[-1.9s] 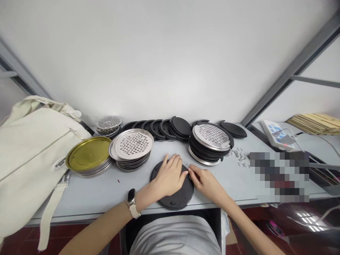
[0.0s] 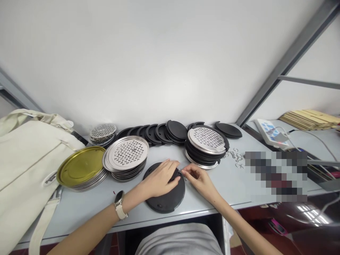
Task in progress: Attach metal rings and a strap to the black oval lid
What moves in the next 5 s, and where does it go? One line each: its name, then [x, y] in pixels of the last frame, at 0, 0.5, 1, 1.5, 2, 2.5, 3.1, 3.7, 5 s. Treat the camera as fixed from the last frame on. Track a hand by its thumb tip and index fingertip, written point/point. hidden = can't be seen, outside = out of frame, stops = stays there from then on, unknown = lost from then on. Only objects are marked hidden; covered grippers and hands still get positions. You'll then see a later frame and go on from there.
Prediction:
right hand: [183, 170]/[183, 174] [183, 172]/[181, 171] [184, 173]/[181, 171] [184, 175]/[180, 170] [185, 177]/[183, 169] [184, 174]/[183, 176] [188, 169]/[186, 170] [185, 172]/[183, 169] [185, 184]/[178, 181]

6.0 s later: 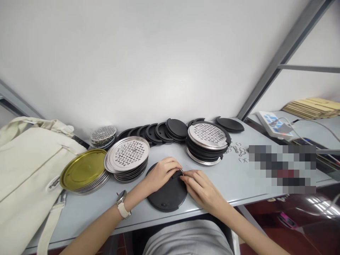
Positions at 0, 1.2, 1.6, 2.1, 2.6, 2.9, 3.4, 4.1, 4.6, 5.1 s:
black oval lid: [166, 186] [181, 199] stops
right hand: [189, 185]/[180, 178] [193, 193]/[201, 216] [192, 193]/[201, 216] [191, 190]/[203, 215] [193, 181]/[203, 208] [192, 164]/[191, 166] [188, 164]/[182, 166] stops

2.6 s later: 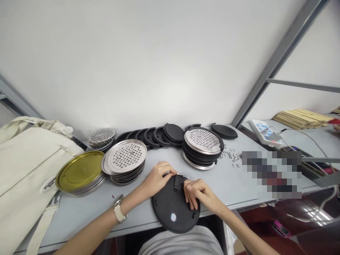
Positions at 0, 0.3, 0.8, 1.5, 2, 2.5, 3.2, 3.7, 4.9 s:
black oval lid: [176, 203] [176, 203] [176, 203] [176, 203] [176, 203] [176, 202] [176, 203] [176, 204] [172, 188]
small metal ring: [180, 174] [180, 173] [179, 174] [178, 172] [178, 173] [178, 173] [178, 173] [178, 173] [172, 163]
left hand: [175, 173]/[178, 176] [176, 173]/[179, 176] [175, 173]/[179, 176] [176, 173]/[178, 175] [176, 173]/[178, 174] [175, 173]/[178, 176] [176, 174]/[180, 175] [175, 173]/[178, 175] [168, 164]/[170, 166]
right hand: [187, 184]/[197, 211] [187, 168]/[186, 170] [183, 168]/[178, 170] [180, 168]/[179, 171] [181, 168]/[178, 172] [181, 168]/[177, 172] [180, 168]/[176, 172] [179, 169]/[175, 171] [178, 159]/[171, 160]

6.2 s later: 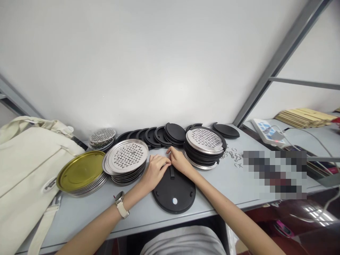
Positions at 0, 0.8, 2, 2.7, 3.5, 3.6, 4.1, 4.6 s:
right hand: [172, 154]/[166, 154] [175, 155]/[168, 153] [175, 157]/[171, 161] stops

